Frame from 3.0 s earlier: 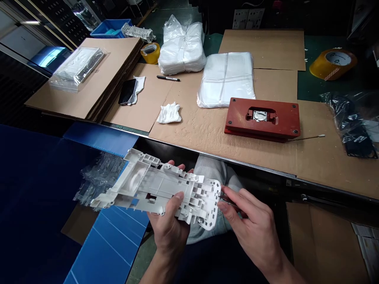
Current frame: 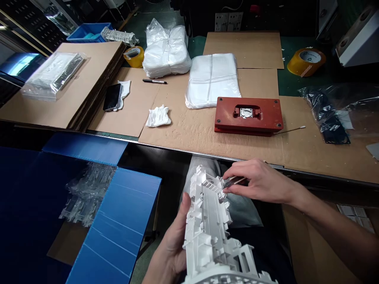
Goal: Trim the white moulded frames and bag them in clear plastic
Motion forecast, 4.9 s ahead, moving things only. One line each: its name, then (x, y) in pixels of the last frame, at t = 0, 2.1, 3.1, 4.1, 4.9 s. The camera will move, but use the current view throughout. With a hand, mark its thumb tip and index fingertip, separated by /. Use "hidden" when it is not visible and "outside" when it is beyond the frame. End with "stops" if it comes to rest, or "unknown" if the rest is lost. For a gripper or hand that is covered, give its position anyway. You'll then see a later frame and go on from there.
white moulded plastic frame: (210, 229) (228, 208) (223, 213) (226, 216) (228, 218)
cream-handled trimming knife: (236, 181) (346, 269) (258, 204) (242, 201) (244, 203)
grey metal plate with yellow strips: hidden (353, 242) (227, 200) (226, 204) (227, 204)
left hand: (190, 189)/(221, 202) (227, 202)/(223, 185) (212, 192)/(216, 180) (208, 185)/(232, 191) (210, 186)/(233, 190)
right hand: (224, 190)/(223, 184) (359, 244)/(353, 245) (235, 206)/(235, 202) (234, 213)/(225, 195) (234, 211)/(225, 194)

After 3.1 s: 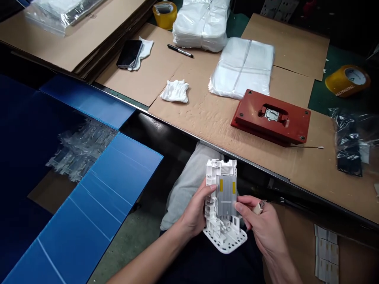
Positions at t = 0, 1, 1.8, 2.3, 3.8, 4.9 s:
white moulded plastic frame: (221, 207) (224, 211) (226, 213) (224, 223) stops
cream-handled trimming knife: (258, 208) (245, 201) (247, 204) (248, 220) (246, 233) (240, 235)
grey metal plate with yellow strips: (227, 196) (226, 199) (228, 200) (224, 208) (228, 217) (225, 215)
left hand: (216, 184)/(220, 173) (213, 176)/(234, 188) (214, 177)/(236, 188) (230, 217)/(217, 190) (237, 244)/(226, 206) (230, 239)/(223, 205)
right hand: (235, 203)/(233, 200) (236, 210)/(225, 191) (236, 209)/(226, 189) (232, 220)/(225, 202) (229, 230)/(225, 214) (225, 227)/(223, 215)

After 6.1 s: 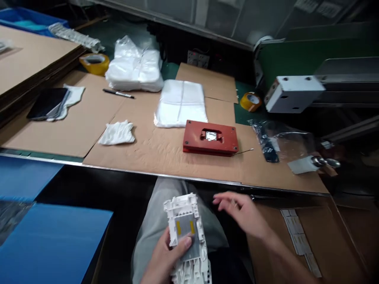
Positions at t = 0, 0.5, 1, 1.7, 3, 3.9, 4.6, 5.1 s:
white moulded plastic frame: (187, 241) hidden hidden (203, 166) (182, 212) (187, 214) (162, 230) (168, 235)
cream-handled trimming knife: hidden hidden (270, 205) (245, 215) (253, 206) (256, 210) (227, 238) (208, 237)
grey metal plate with yellow strips: (187, 235) hidden hidden (197, 160) (178, 203) (183, 207) hidden hidden
strip of black adhesive gaskets: hidden (267, 149) (262, 171) (226, 181) (230, 174) stops
black square gasket: hidden hidden hidden hidden hidden (236, 190) (191, 237) (170, 239)
right hand: (224, 199)/(218, 197) (276, 152)/(278, 153) (265, 184)/(267, 180) (234, 207)/(237, 190) (242, 199)/(238, 192) (246, 202)/(243, 201) (202, 234)/(207, 215) (184, 236)/(190, 216)

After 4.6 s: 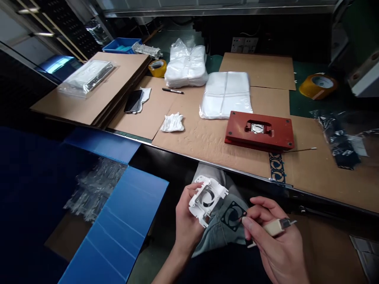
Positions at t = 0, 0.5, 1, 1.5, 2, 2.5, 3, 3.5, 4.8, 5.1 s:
white moulded plastic frame: (207, 201) (211, 207) (211, 207) (212, 204) (212, 203) (212, 202) (209, 197) (210, 198) (311, 113) (282, 106)
cream-handled trimming knife: (274, 229) (251, 221) (248, 217) (248, 214) (248, 212) (248, 210) (248, 214) (237, 227) outside hidden
grey metal plate with yellow strips: hidden hidden hidden hidden hidden hidden hidden hidden (300, 118) (279, 116)
black square gasket: (233, 215) (214, 211) (214, 209) (214, 206) (215, 205) (215, 203) (210, 197) (213, 198) hidden hidden
left hand: (213, 204)/(204, 202) (216, 212)/(209, 212) (215, 211)/(210, 211) (216, 209)/(210, 208) (217, 207)/(211, 206) (217, 207)/(210, 206) (213, 203)/(208, 199) (214, 204)/(209, 203) (237, 187)/(218, 165) unknown
right hand: (245, 216)/(250, 202) (227, 212)/(232, 198) (224, 209)/(230, 194) (225, 206)/(230, 192) (225, 204)/(230, 191) (225, 203)/(230, 190) (229, 205)/(227, 202) (216, 217)/(209, 199) (372, 96)/outside (292, 101)/(303, 74)

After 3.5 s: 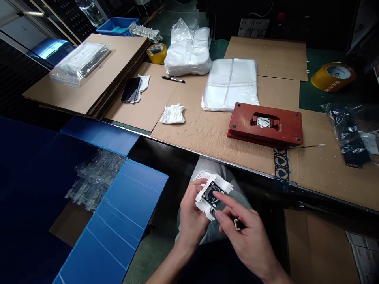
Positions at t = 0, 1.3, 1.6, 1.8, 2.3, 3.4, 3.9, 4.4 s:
white moulded plastic frame: (211, 193) (330, 105) (296, 97) (283, 92) (278, 95) hidden hidden (184, 198)
cream-handled trimming knife: (238, 225) outside hidden hidden hidden hidden hidden (223, 123)
grey metal plate with yellow strips: hidden (316, 110) (292, 108) (286, 109) (270, 111) hidden hidden (187, 205)
clear plastic bag: hidden hidden hidden hidden hidden (221, 83) (221, 82) (199, 89)
left hand: (214, 200)/(210, 198) (240, 185)/(220, 160) unknown
right hand: (216, 214)/(210, 195) outside (310, 90)/(325, 57) (280, 105)/(282, 73) (281, 111)/(274, 85) (204, 99)/(207, 98) (212, 77)/(216, 77) (189, 124)/(198, 116)

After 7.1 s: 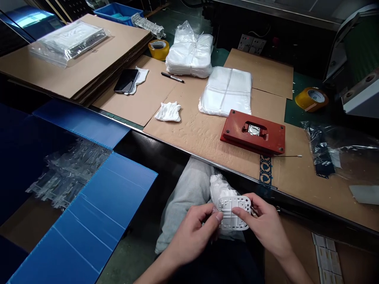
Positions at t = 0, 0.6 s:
white moulded plastic frame: (230, 208) (220, 216)
clear plastic bag: (224, 201) (220, 220)
left hand: (225, 214)/(222, 236) (200, 192)/(213, 206)
right hand: (233, 208)/(235, 205) (221, 221)/(224, 221)

